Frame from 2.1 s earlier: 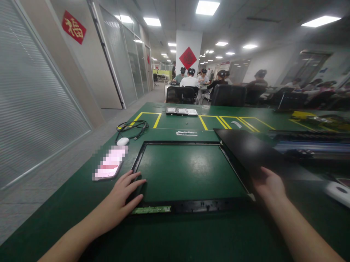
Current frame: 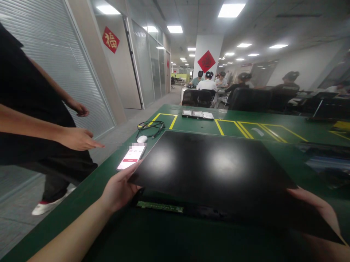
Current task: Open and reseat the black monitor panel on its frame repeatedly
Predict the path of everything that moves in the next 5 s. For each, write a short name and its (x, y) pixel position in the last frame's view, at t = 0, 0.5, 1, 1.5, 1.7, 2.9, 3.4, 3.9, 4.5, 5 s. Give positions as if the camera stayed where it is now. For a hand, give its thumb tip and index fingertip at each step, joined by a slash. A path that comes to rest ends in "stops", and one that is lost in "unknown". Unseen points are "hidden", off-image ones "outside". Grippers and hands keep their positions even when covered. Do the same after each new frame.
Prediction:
black monitor panel: (216, 171) (192, 169) (194, 169) (197, 170) (197, 170) (197, 175) stops
left hand: (140, 166)/(146, 162) (134, 164)/(140, 152) (145, 168)/(150, 156) (152, 171)/(154, 159) (151, 172)/(154, 161) unknown
right hand: (285, 190)/(286, 189) (258, 184)/(249, 177) (260, 183)/(258, 177) (261, 183)/(258, 181) (257, 184)/(256, 185) (256, 186)/(252, 183) (256, 186)/(252, 183) (256, 185)/(251, 182) (255, 186)/(249, 182) (259, 190)/(250, 182)

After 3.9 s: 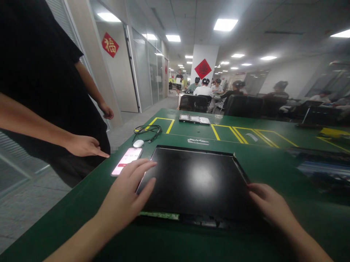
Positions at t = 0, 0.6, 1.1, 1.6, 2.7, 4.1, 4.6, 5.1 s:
black monitor panel: (195, 180) (194, 180) (195, 180) (195, 180) (193, 179) (187, 174) (186, 174) (190, 177)
left hand: (150, 177)/(152, 168) (145, 183)/(143, 183) (144, 202)/(145, 178) (138, 211)/(149, 180) (142, 176)/(142, 171) (142, 172)/(142, 162) (143, 173)/(142, 162) (148, 173)/(149, 161)
right hand: (251, 191)/(247, 188) (251, 191)/(245, 187) (255, 195)/(246, 188) (255, 195)/(246, 188) (254, 197)/(244, 188) (248, 189)/(243, 189) (248, 190)/(245, 193) (252, 191)/(253, 201)

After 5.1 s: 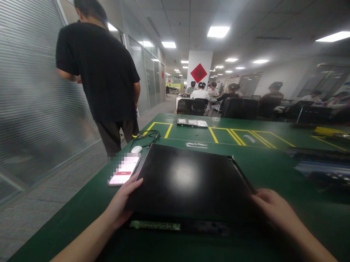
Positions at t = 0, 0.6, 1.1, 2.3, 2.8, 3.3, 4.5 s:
black monitor panel: (190, 182) (192, 181) (194, 183) (192, 182) (192, 182) (192, 181) (195, 187)
left hand: (147, 180)/(147, 168) (151, 180)/(151, 169) (152, 180)/(152, 170) (150, 180)/(150, 168) (151, 179)/(150, 168) (148, 179)/(149, 169) (148, 201)/(154, 185)
right hand: (252, 194)/(254, 204) (254, 195)/(259, 208) stops

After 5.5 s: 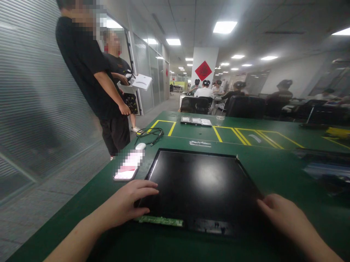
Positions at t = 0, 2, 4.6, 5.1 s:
left hand: (144, 209)/(159, 194) (144, 185)/(153, 171) (150, 182)/(153, 173) (150, 182)/(154, 166)
right hand: (260, 198)/(263, 212) (262, 192)/(260, 187) (259, 194)/(254, 191) (259, 193)/(254, 187)

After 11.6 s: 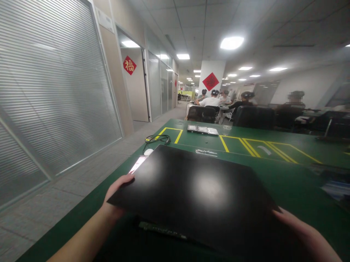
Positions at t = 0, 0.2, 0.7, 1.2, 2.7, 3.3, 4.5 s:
black monitor panel: (201, 193) (192, 187) (193, 182) (199, 187) (200, 190) stops
left hand: (138, 177)/(143, 172) (136, 174)/(140, 165) (147, 173)/(148, 166) (155, 179)/(155, 170) (157, 177)/(159, 171) (157, 184)/(157, 172) (161, 184)/(161, 174)

